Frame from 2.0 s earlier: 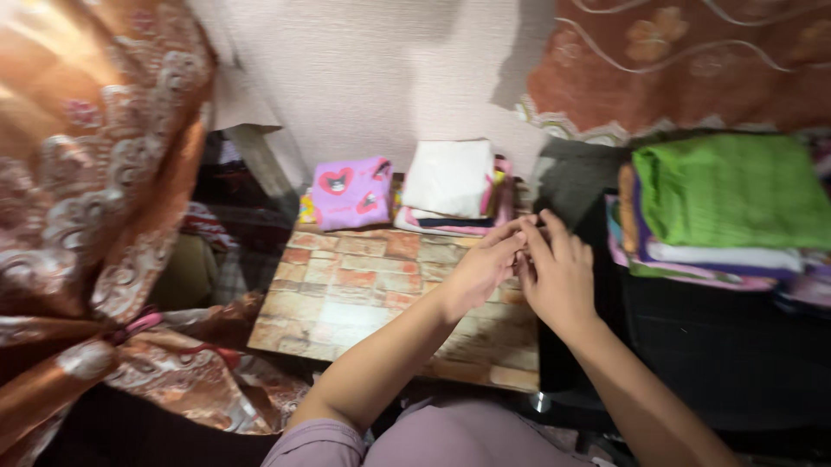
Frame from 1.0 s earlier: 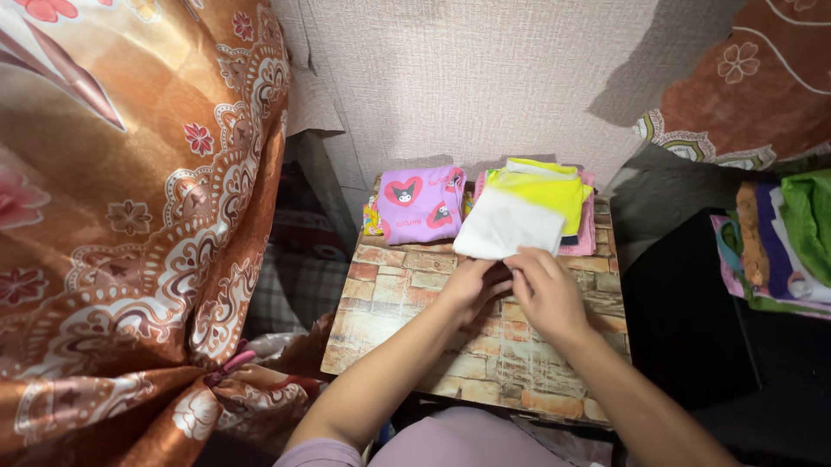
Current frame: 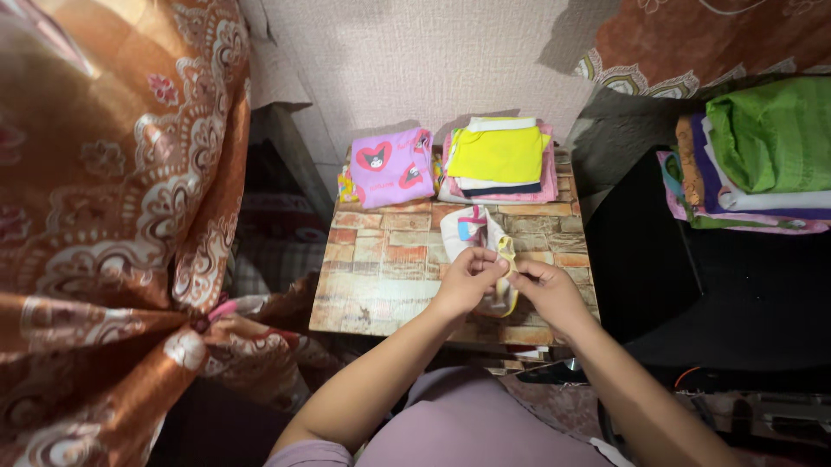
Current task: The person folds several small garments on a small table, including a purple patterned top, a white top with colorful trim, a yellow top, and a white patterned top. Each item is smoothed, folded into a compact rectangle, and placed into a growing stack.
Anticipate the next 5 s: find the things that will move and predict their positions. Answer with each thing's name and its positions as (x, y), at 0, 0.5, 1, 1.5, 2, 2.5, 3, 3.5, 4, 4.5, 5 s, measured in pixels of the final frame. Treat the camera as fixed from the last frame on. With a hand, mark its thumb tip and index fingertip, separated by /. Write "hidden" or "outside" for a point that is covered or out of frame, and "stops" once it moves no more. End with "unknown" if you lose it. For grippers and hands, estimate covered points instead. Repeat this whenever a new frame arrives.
white sleeveless top with colorful cartoon girl print: (483, 249) (502, 268) (500, 283) (500, 293) (512, 301) (498, 298) (505, 293) (511, 288) (504, 286) (509, 293) (512, 317)
left hand: (496, 263)/(496, 260) (489, 268)/(486, 260) (490, 272)/(494, 258) (464, 278)/(469, 270) (517, 307)/(507, 253) (464, 271)/(475, 254) (451, 260)/(466, 246) (462, 263)/(474, 258) (493, 262)/(518, 261) (487, 271)/(512, 274) (552, 355)/(553, 330)
right hand: (509, 277)/(504, 276) (527, 265)/(523, 263) (507, 279)/(503, 263) (524, 270)/(517, 270) (540, 251)/(522, 247) (518, 294)/(508, 275) (552, 252)/(532, 250) (563, 246)/(545, 243) (533, 285)/(524, 276) (524, 272)/(512, 262) (507, 296)/(471, 288)

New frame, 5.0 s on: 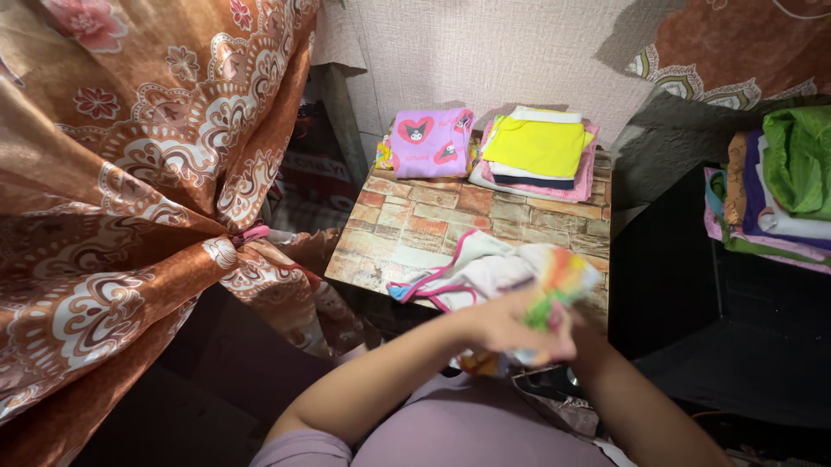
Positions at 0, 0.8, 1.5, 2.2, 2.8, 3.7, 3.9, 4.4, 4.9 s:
white sleeveless top with colorful cartoon girl print: (519, 285) (505, 238) (500, 268) (493, 269) (495, 268) (486, 259) (500, 261) (516, 172) (508, 274)
left hand: (552, 337)/(557, 315) (435, 235)/(457, 211) (474, 231)/(500, 213) (506, 431)/(524, 429) outside (446, 228)/(469, 222) (455, 234)/(466, 214) (438, 230)/(442, 179) (450, 260)/(461, 262)
right hand: (518, 277)/(485, 265) (603, 235)/(592, 215) (537, 266)/(542, 231) (532, 249)/(555, 211) (526, 256)/(557, 221) (543, 301)/(535, 256) (557, 265)/(544, 248) (594, 248)/(570, 206) (536, 273)/(540, 251)

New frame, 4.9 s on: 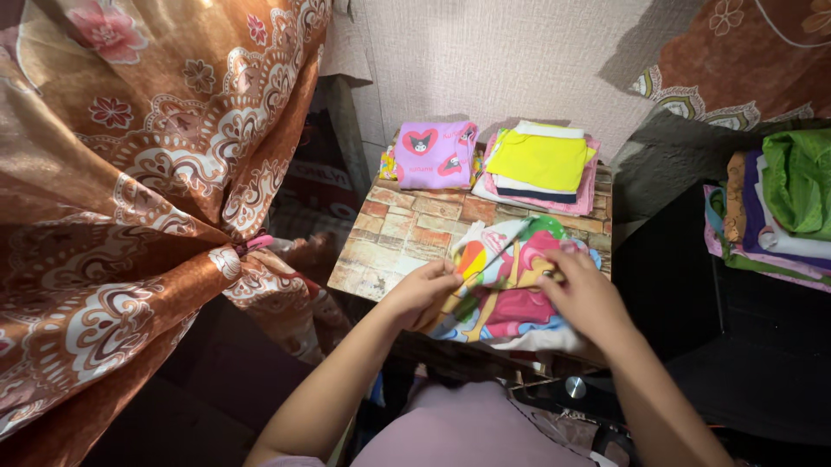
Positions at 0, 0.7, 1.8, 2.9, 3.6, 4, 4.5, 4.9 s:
white sleeveless top with colorful cartoon girl print: (513, 285) (503, 306) (489, 317) (508, 315) (500, 308) (489, 316) (489, 316) (496, 302)
left hand: (456, 270)/(465, 272) (447, 253)/(492, 264) (480, 295)/(512, 275) (462, 257)/(489, 265) (450, 255)/(452, 224) (431, 242)/(435, 245) (425, 240)/(425, 232) (412, 216)/(427, 215)
right hand: (541, 285)/(546, 263) (562, 277)/(557, 268) (588, 288)/(575, 275) (598, 256)/(600, 251) (521, 278)/(517, 256) (515, 307)/(514, 298) (540, 283)/(532, 282) (541, 254)/(544, 250)

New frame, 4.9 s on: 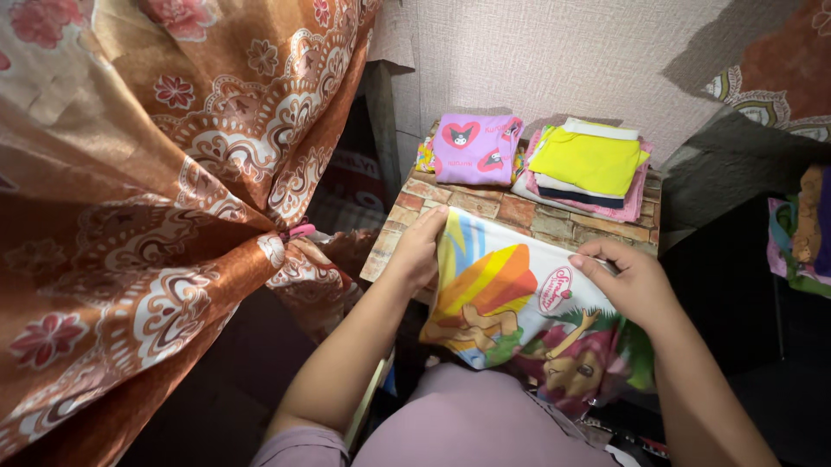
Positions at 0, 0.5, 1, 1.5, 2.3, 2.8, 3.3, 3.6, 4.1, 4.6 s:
white sleeveless top with colorful cartoon girl print: (526, 309) (515, 294) (502, 291) (515, 295) (532, 355) (553, 338) (538, 311) (531, 299) (514, 288) (519, 288)
left hand: (446, 212)/(460, 213) (433, 203)/(427, 181) (442, 217)/(422, 182) (528, 269)/(537, 243) (529, 342)/(519, 327) (496, 292)/(495, 286) (446, 212)/(447, 213) (463, 208)/(462, 202) (480, 237)/(482, 203) (530, 292)/(528, 250)
right hand: (578, 264)/(580, 260) (577, 269)/(579, 256) (576, 240)/(590, 222) (598, 243)/(603, 244) (579, 330)/(566, 324) (614, 310)/(614, 307) (633, 256)/(637, 249) (550, 276)/(562, 244) (534, 270)/(542, 232) (628, 281)/(647, 273)

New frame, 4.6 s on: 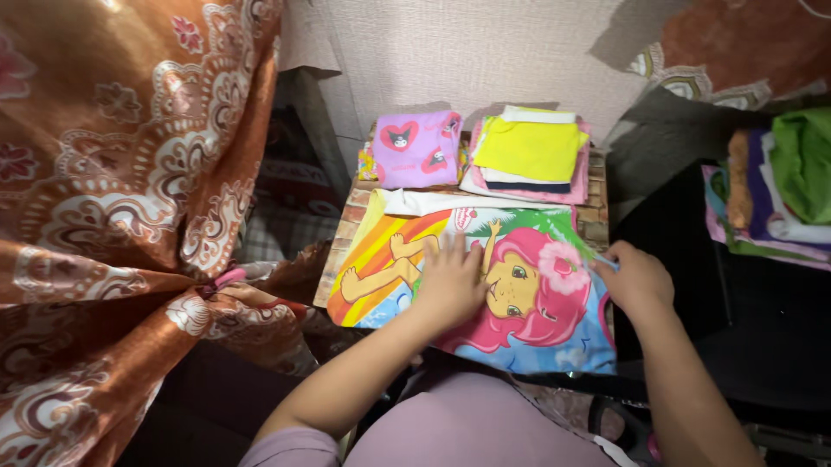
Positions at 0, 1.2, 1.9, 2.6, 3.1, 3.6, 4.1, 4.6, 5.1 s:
white sleeveless top with colorful cartoon girl print: (487, 285) (489, 281) (486, 282) (497, 263) (503, 269) (505, 273) (488, 345) (458, 361) (429, 347)
left hand: (497, 290)/(489, 247) (562, 310)/(567, 280) (448, 350)/(456, 329) (390, 309)/(396, 294) (384, 279)/(375, 274) (419, 286)/(422, 262) (440, 337)/(454, 336) (429, 339)/(444, 335) (443, 330)/(452, 316)
right hand: (593, 261)/(611, 250) (639, 337)/(648, 330) (533, 346)/(512, 321) (492, 308)/(494, 294) (516, 276)/(515, 273) (466, 304)/(461, 286) (477, 341)/(454, 346) (434, 354)/(400, 374) (471, 313)/(451, 288)

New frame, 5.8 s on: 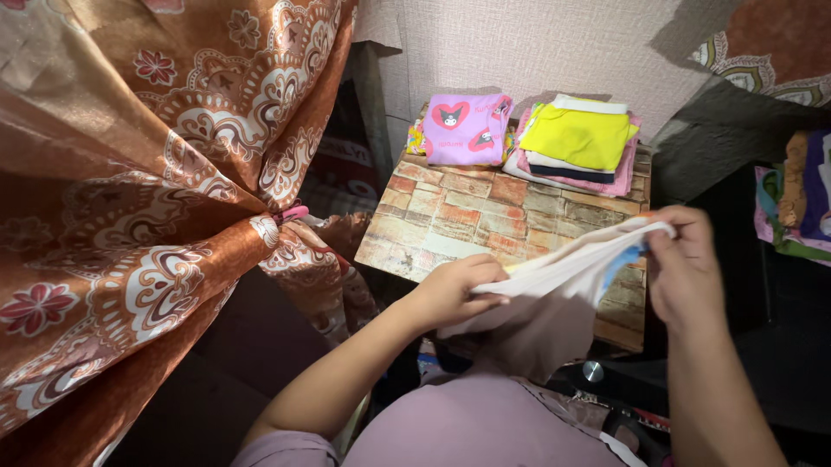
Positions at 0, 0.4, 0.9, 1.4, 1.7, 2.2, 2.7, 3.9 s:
white sleeveless top with colorful cartoon girl print: (552, 296) (545, 289) (538, 279) (511, 287) (495, 276) (538, 249) (585, 172) (517, 268)
left hand: (505, 307)/(502, 284) (494, 278)/(473, 274) (435, 230)/(423, 239) (489, 239)/(478, 194) (500, 213)/(501, 201) (461, 172)/(469, 159) (447, 176)/(464, 151) (485, 255)/(477, 218)
right hand: (656, 230)/(660, 220) (670, 222)/(659, 222) (664, 201)/(664, 195) (547, 220)/(541, 195) (519, 263)/(521, 236) (628, 229)/(617, 211) (640, 232)/(638, 201) (558, 275)/(567, 270)

